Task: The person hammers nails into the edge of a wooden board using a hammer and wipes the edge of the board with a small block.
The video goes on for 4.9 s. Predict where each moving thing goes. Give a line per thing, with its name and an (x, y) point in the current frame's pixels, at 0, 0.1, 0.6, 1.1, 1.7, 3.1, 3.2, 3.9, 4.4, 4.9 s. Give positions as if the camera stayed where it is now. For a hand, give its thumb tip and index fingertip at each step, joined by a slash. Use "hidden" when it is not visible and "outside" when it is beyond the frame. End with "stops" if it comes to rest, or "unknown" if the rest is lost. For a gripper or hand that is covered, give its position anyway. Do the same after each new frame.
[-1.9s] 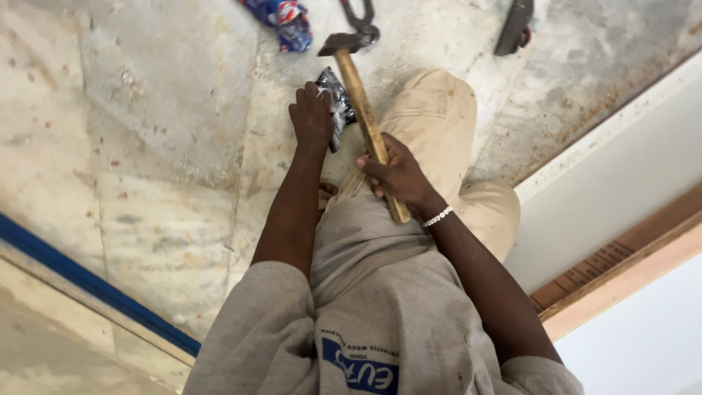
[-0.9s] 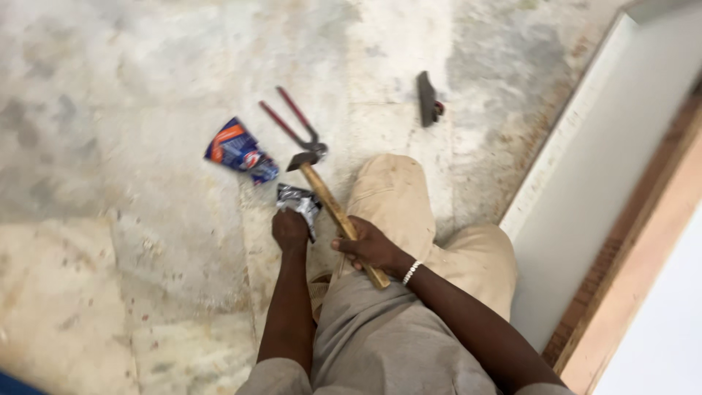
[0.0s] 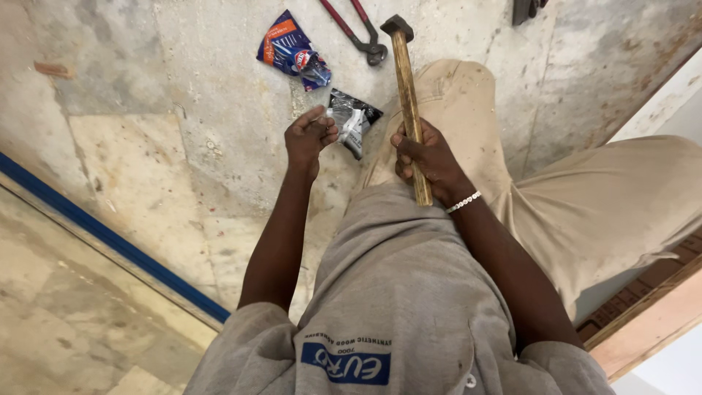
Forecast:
hammer with wooden handle: (407, 93) (409, 99) (586, 126) outside outside outside outside outside outside outside
thin steel nail: hidden hidden (453, 171) (627, 242) hidden outside outside outside stops
left hand: (324, 119)/(322, 109) (328, 121)/(326, 106) (461, 164)/(468, 155) (630, 250)/(638, 249) outside outside outside outside outside outside
right hand: (394, 141)/(400, 138) (395, 144)/(402, 140) (529, 212)/(536, 197) (675, 307)/(677, 307) (699, 308)/outside outside outside outside (697, 324)/outside (682, 330)/outside

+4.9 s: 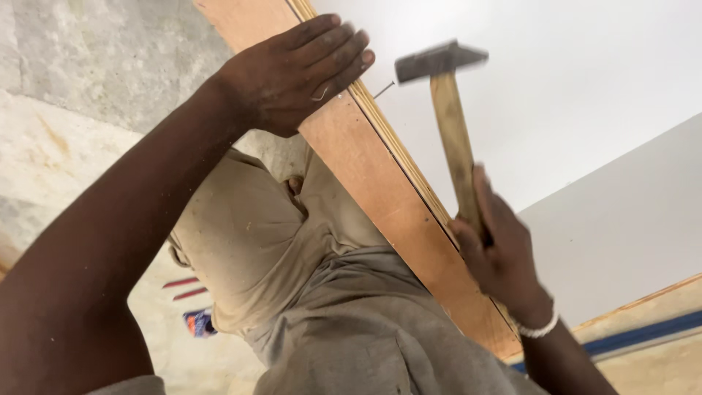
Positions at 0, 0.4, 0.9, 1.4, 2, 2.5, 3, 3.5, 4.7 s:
hammer with wooden handle: (455, 143) (431, 196) (396, 174) (414, 172) (442, 180) (438, 183) (546, 129) (496, 131) (439, 172)
left hand: (335, 91)/(366, 49) (305, 99)/(339, 44) (305, 120)/(352, 36) (302, 94)/(341, 29) (288, 118)/(342, 7) (300, 121)/(333, 82) (301, 126)/(322, 91) (303, 128)/(319, 92) (236, 134)/(206, 98)
right hand: (455, 222)/(482, 165) (416, 244)/(415, 228) (418, 234)/(420, 215) (431, 243)/(428, 200) (427, 232)/(464, 174) (440, 237)/(459, 180) (514, 204)/(541, 137) (505, 183)/(537, 112) (445, 221)/(453, 159)

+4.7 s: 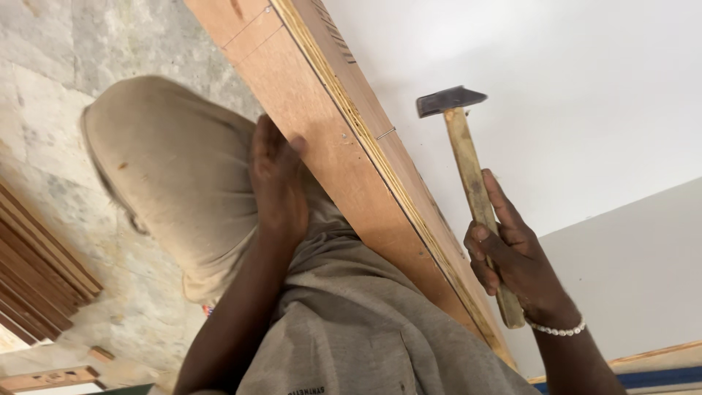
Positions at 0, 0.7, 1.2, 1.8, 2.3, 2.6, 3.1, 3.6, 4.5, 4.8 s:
hammer with wooden handle: (472, 181) (471, 170) (455, 191) (545, 133) (609, 125) (615, 127) (609, 138) (436, 192) (493, 159) (419, 195)
left hand: (296, 135)/(268, 109) (324, 90)/(273, 74) (321, 90)/(272, 75) (316, 95)/(266, 82) (319, 94)/(265, 86) (317, 96)/(264, 88) (318, 95)/(266, 88) (314, 92)/(264, 82) (306, 91)/(261, 85) (302, 86)/(257, 81)
right hand: (477, 226)/(485, 170) (479, 223)/(481, 167) (486, 240)/(482, 182) (524, 207)/(546, 156) (550, 198)/(576, 149) (564, 203)/(575, 152) (590, 180)/(595, 156) (523, 231)/(526, 190) (573, 196)/(595, 153) (530, 187)/(554, 141)

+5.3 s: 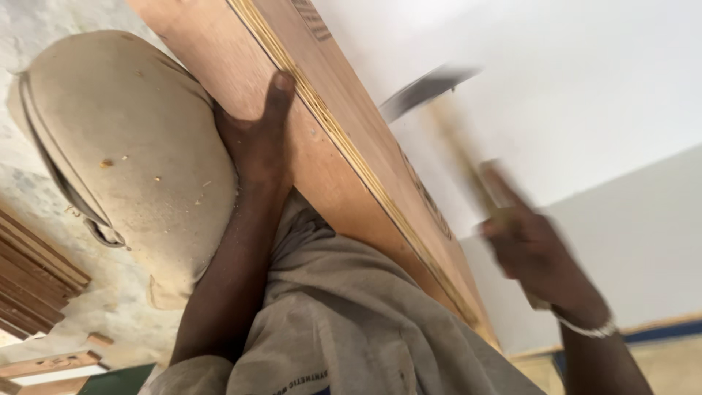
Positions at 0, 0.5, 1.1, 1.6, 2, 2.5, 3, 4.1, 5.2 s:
hammer with wooden handle: (469, 176) (545, 124) (612, 109) (493, 140) (444, 125) (467, 134) (498, 144) (517, 259) (170, 279)
left hand: (289, 82)/(236, 68) (285, 74)/(228, 62) (291, 72)/(238, 62) (304, 60)/(254, 53) outside outside (385, 119)/(358, 33) (397, 207)/(426, 178) (224, 260)/(219, 249)
right hand: (580, 202)/(555, 209) (533, 205)/(534, 180) (572, 170)/(539, 190) (425, 209)/(467, 188) (400, 200)/(426, 166) (413, 196)/(441, 178) (451, 192)/(466, 183) (439, 281)/(492, 266) (199, 304)/(198, 289)

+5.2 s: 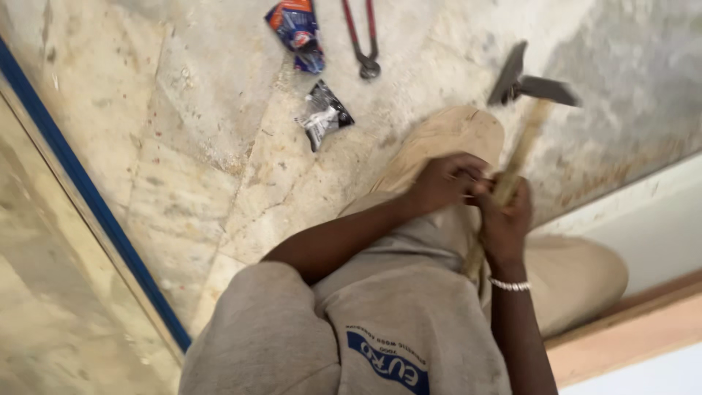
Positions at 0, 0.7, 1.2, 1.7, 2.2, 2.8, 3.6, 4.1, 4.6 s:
hammer with wooden handle: (518, 162) (457, 140) (479, 158) (378, 168) (410, 132) (469, 97) (652, 389) (603, 391) hidden
thin steel nail: hidden hidden hidden hidden hidden (371, 84) (564, 228) hidden hidden
left hand: (472, 176)/(481, 168) (312, 80)/(310, 77) (300, 106)/(298, 102) (321, 131)/(321, 128) (319, 122)/(318, 120) (364, 74)/(368, 64) (578, 229)/(576, 225) (596, 303)/(610, 308) (578, 370)/(597, 373)
right hand: (477, 188)/(490, 183) (430, 167)/(438, 162) (450, 176)/(458, 172) (373, 192)/(378, 184) (395, 159)/(402, 153) (445, 123)/(453, 117) (602, 331)/(614, 349) (553, 349)/(561, 359) (563, 270)/(572, 277)

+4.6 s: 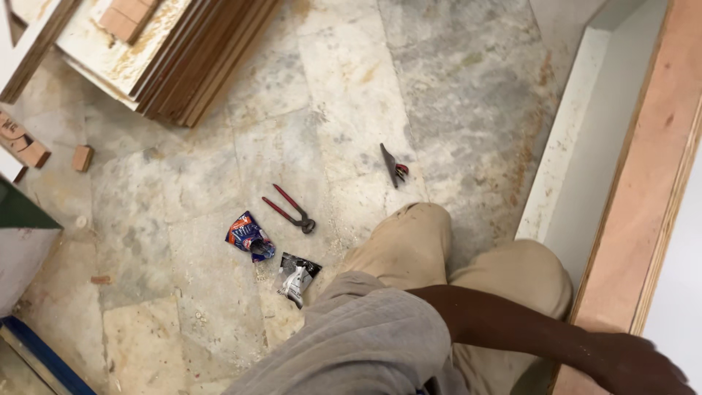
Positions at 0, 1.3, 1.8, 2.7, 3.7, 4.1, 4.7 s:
hammer with wooden handle: hidden (670, 383) (637, 365) outside (594, 369) (599, 374) outside
left hand: outside (636, 288)/(636, 287) (624, 284)/(629, 285) (627, 285)/(654, 281) (566, 281)/(610, 254) (569, 280)/(612, 254) (574, 279)/(612, 253)
right hand: (552, 300)/(567, 302) (658, 394)/(636, 379) (641, 392)/(617, 374) outside outside outside outside

